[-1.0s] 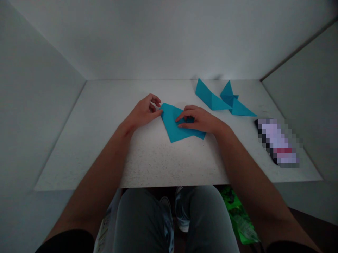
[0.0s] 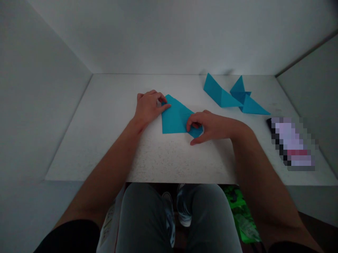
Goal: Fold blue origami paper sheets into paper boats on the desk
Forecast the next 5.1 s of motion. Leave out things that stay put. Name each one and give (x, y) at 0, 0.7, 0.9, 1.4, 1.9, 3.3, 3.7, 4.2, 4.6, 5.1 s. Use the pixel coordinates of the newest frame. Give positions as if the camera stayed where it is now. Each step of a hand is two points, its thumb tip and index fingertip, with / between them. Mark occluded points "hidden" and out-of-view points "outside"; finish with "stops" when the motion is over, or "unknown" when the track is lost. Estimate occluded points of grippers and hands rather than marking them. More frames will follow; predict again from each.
blue origami paper boat: (177, 117) (178, 115) (179, 118) (180, 120) (185, 116) (190, 123) (189, 126) (192, 109) (188, 105) (188, 104)
left hand: (170, 105)/(165, 103) (167, 106)/(160, 95) (168, 111)/(160, 99) (170, 114)/(169, 101) (169, 110)/(163, 106) (172, 126)/(167, 116) (172, 131)/(169, 118) (175, 109)/(170, 106) (169, 111)/(171, 112) (171, 113)/(172, 111)
right hand: (190, 142)/(189, 131) (195, 121)/(194, 117) (196, 118)/(194, 107) (194, 122)/(192, 109) (201, 116)/(200, 108) (201, 118)/(203, 111) (202, 120)/(203, 113) (210, 98)/(211, 96) (207, 108)/(205, 106) (204, 109)/(204, 102)

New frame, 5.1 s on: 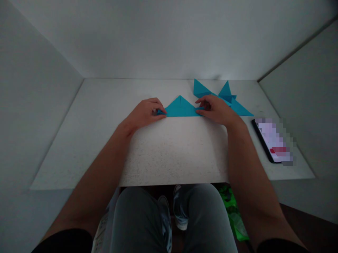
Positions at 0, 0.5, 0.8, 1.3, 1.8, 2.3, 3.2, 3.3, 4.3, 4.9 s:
blue origami paper boat: (181, 108) (181, 107) (181, 107) (181, 107) (181, 104) (178, 102) (174, 101) (173, 100) (173, 96) (173, 96)
left hand: (164, 116)/(166, 114) (165, 114)/(165, 110) (165, 114)/(165, 112) (166, 113)/(167, 111) (164, 105)/(167, 105) (167, 114)/(171, 103) (165, 110)/(167, 88) (165, 109)/(169, 89) (170, 106)/(162, 91) (171, 107)/(162, 86)
right hand: (196, 112)/(196, 105) (196, 111)/(196, 109) (198, 112)/(199, 112) (195, 119)/(196, 111) (196, 104)/(196, 100) (184, 104)/(185, 91) (179, 105)/(180, 91) (177, 105)/(181, 91) (181, 102)/(180, 96) (183, 104)/(182, 95)

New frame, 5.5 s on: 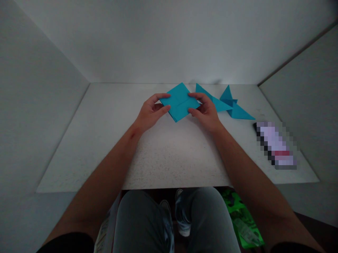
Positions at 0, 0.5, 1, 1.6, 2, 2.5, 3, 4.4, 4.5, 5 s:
blue origami paper boat: (180, 102) (179, 103) (178, 101) (179, 106) (180, 106) (182, 106) (182, 106) (179, 110) (180, 110) (181, 100)
left hand: (170, 108)/(169, 97) (169, 103)/(168, 98) (167, 99)/(165, 96) (171, 105)/(167, 104) (169, 100)/(166, 98) (173, 115)/(172, 108) (174, 121)/(172, 101) (176, 110)/(172, 110) (177, 110)/(172, 110) (165, 95)/(159, 99)
right hand: (188, 110)/(188, 96) (190, 103)/(191, 99) (192, 101)/(191, 93) (188, 104)/(189, 106) (193, 100)/(193, 93) (196, 97)/(193, 89) (189, 105)/(185, 93) (182, 114)/(180, 110) (183, 111)/(182, 111) (203, 94)/(201, 96)

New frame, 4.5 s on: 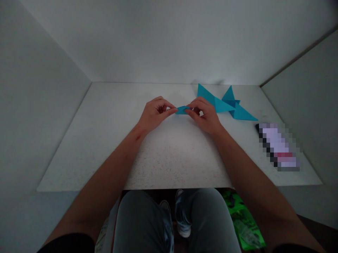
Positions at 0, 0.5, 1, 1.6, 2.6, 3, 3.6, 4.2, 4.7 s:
blue origami paper boat: (182, 110) (184, 100) (178, 102) (179, 101) (175, 103) (174, 109) (207, 108) (225, 96) (214, 93)
blue origami paper boat: (237, 108) (237, 108) (237, 108) (237, 108) (237, 108) (237, 108) (237, 108) (270, 109) (267, 106)
left hand: (180, 110)/(174, 110) (167, 94)/(161, 99) (174, 104)/(168, 100) (161, 89)/(160, 96) (149, 84)/(155, 90) (148, 87)/(153, 90) (146, 88)/(153, 93) (149, 90)/(155, 94) (154, 92)/(157, 95)
right hand: (185, 111)/(184, 111) (206, 94)/(203, 96) (201, 96)/(201, 97) (193, 101)/(193, 113) (190, 109)/(190, 109) (188, 112)/(187, 112) (223, 93)/(224, 97) (226, 97)/(233, 99) (213, 102)/(214, 100)

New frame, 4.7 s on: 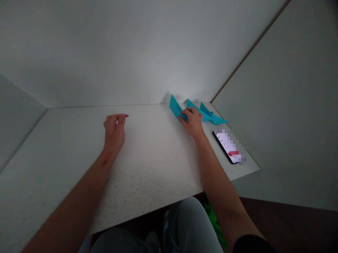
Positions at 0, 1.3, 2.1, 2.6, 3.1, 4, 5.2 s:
blue origami paper boat: (178, 110) (151, 127) (144, 128) (144, 126) (151, 131) (148, 138) (150, 127)
left hand: (123, 115)/(127, 117) (143, 132)/(139, 134) (122, 117)/(120, 119) (113, 114)/(120, 120) (149, 132)/(147, 133) (146, 131)/(147, 127) (113, 113)/(114, 120)
right hand: (179, 117)/(180, 116) (163, 126)/(160, 121) (158, 127)/(159, 125) (167, 115)/(169, 115) (159, 126)/(165, 121) (154, 128)/(152, 122) (166, 115)/(164, 111)

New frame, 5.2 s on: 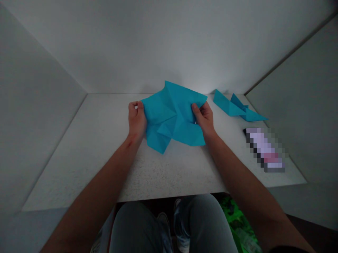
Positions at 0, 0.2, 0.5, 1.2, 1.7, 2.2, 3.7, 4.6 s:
blue origami paper boat: (173, 117) (172, 114) (172, 122) (168, 117) (181, 114) (172, 110) (93, 136) (93, 136)
blue origami paper boat: (229, 106) (229, 106) (229, 106) (229, 106) (229, 106) (229, 106) (201, 101) (182, 119)
left hand: (140, 100)/(139, 107) (133, 96)/(132, 103) (133, 94)/(130, 100) (147, 102)/(140, 103) (159, 120)/(156, 109) (143, 98)/(135, 90) (170, 102)/(167, 100) (178, 115)/(176, 105)
right hand: (193, 105)/(190, 100) (200, 100)/(196, 97) (199, 104)/(199, 105) (197, 104)/(197, 110) (208, 106)/(208, 106) (198, 104)/(199, 105) (203, 112)/(200, 102) (181, 109)/(184, 113)

